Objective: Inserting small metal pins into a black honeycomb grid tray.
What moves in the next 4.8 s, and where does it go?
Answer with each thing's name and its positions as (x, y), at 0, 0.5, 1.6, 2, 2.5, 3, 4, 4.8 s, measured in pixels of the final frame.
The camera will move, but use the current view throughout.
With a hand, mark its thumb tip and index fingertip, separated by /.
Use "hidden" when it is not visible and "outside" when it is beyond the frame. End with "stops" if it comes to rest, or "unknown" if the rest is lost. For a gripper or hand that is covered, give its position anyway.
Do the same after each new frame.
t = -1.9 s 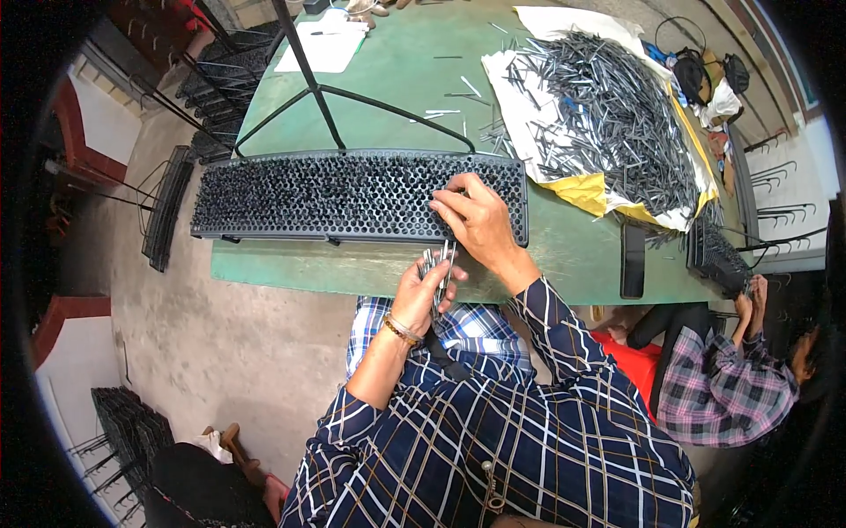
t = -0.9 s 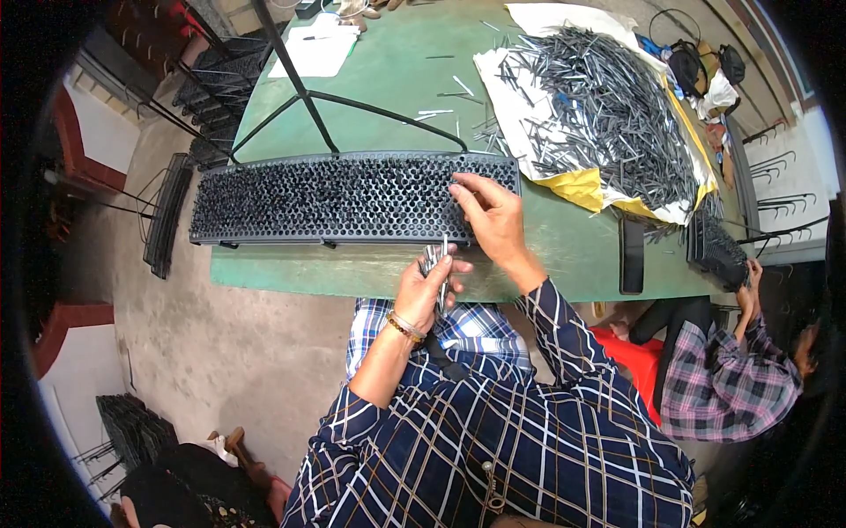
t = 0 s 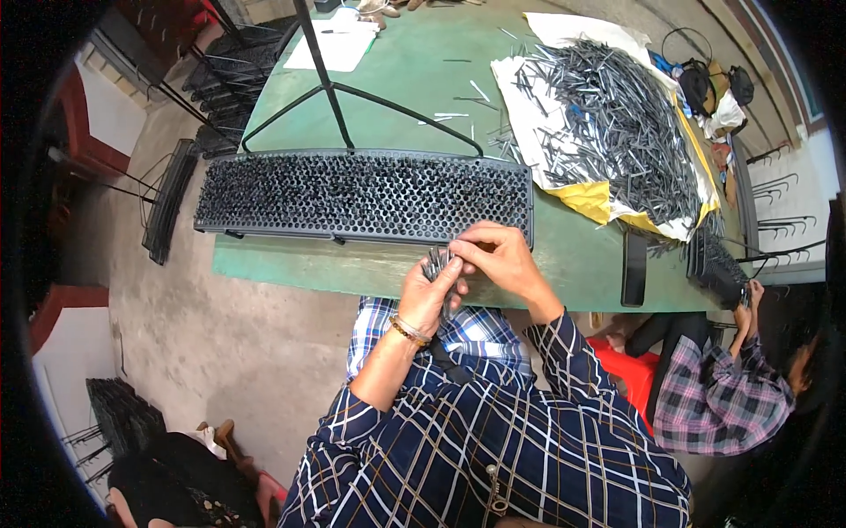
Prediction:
small metal pin: hidden hidden hidden hidden (451, 216) (457, 197) (452, 217) hidden
left hand: (457, 261)/(461, 259) (466, 266)/(469, 258) (461, 269)/(462, 262) (461, 270)/(462, 263) (439, 254)/(447, 250) (442, 258)/(445, 255) (446, 264)/(451, 259) (452, 265)/(457, 257)
right hand: (459, 244)/(458, 242) (491, 198)/(490, 189) (465, 217)/(463, 205) (456, 216)/(455, 205) (473, 198)/(470, 193) (472, 196)/(469, 187) (459, 221)/(461, 208) (457, 203)/(457, 195)

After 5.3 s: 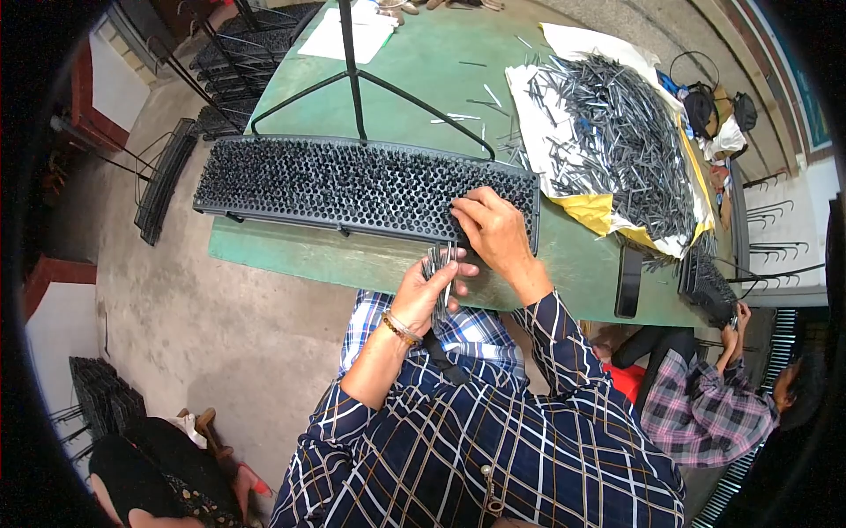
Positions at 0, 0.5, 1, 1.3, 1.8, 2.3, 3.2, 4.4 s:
bundle of small metal pins: (442, 271) (435, 271) (432, 271) (433, 271) (429, 272) (427, 272) (402, 263) (426, 273)
small metal pin: hidden hidden hidden hidden (445, 243) (430, 194) hidden hidden
left hand: (455, 262)/(462, 254) (446, 259)/(455, 253) (442, 266)/(452, 256) (444, 268)/(454, 259) (442, 263)/(453, 255) (440, 266)/(449, 259) (422, 249)/(422, 250) (442, 266)/(450, 264)
right hand: (460, 214)/(459, 202) (457, 221)/(456, 221) (450, 193)/(448, 185) (438, 212)/(441, 204) (447, 224)/(445, 227) (439, 196)/(439, 189) (444, 219)/(441, 217) (438, 218)/(439, 211)

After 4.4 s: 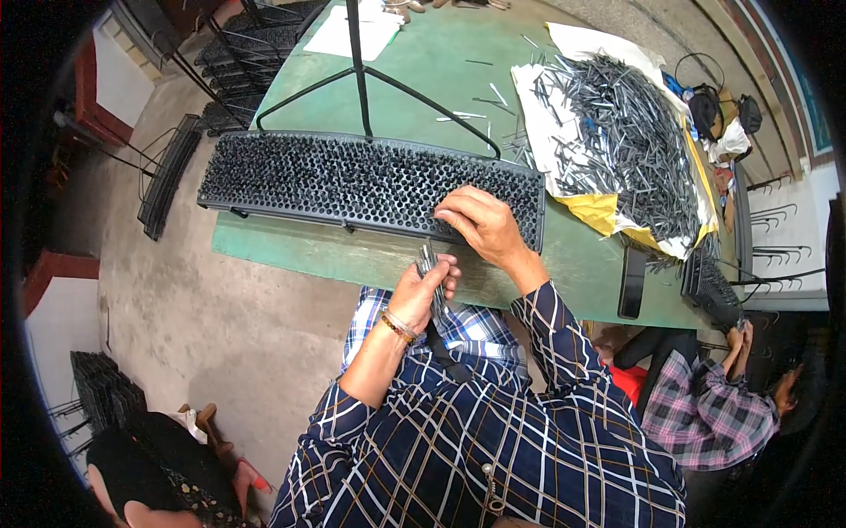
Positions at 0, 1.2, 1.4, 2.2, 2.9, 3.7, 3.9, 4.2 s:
small metal pin: hidden hidden hidden hidden (441, 253) (455, 203) stops
left hand: (447, 264)/(454, 262) (435, 265)/(445, 270) (451, 275)/(460, 284) (428, 271)/(436, 261) (442, 267)/(453, 260) stops
right hand: (444, 215)/(445, 209) (439, 243)/(439, 238) (445, 256)/(444, 262) (427, 219)/(427, 207) (449, 238)/(447, 239) (461, 199)/(461, 194) stops

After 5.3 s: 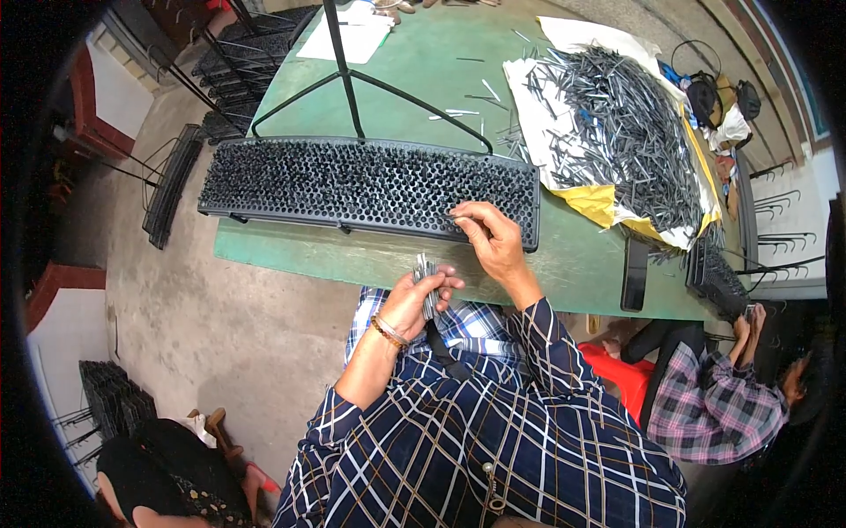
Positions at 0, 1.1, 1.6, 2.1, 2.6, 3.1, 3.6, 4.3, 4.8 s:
small metal pin: hidden (447, 254) (424, 200) (422, 217) hidden hidden hidden hidden hidden
small metal pin: hidden hidden hidden hidden (462, 233) (461, 197) (451, 208) hidden hidden
left hand: (442, 275)/(450, 270) (444, 268)/(457, 268) (441, 275)/(452, 268) (436, 267)/(451, 264) (455, 260)/(469, 260) (458, 267)/(470, 266) (457, 268)/(470, 267) (456, 265)/(472, 267) (446, 260)/(458, 259)
right hand: (460, 220)/(459, 213) (448, 241)/(446, 241) (432, 205)/(433, 197) (429, 225)/(430, 214) (475, 215)/(472, 216) (468, 198)/(467, 193) (458, 211)/(460, 203) (453, 239)/(453, 237) (453, 241)/(450, 244)

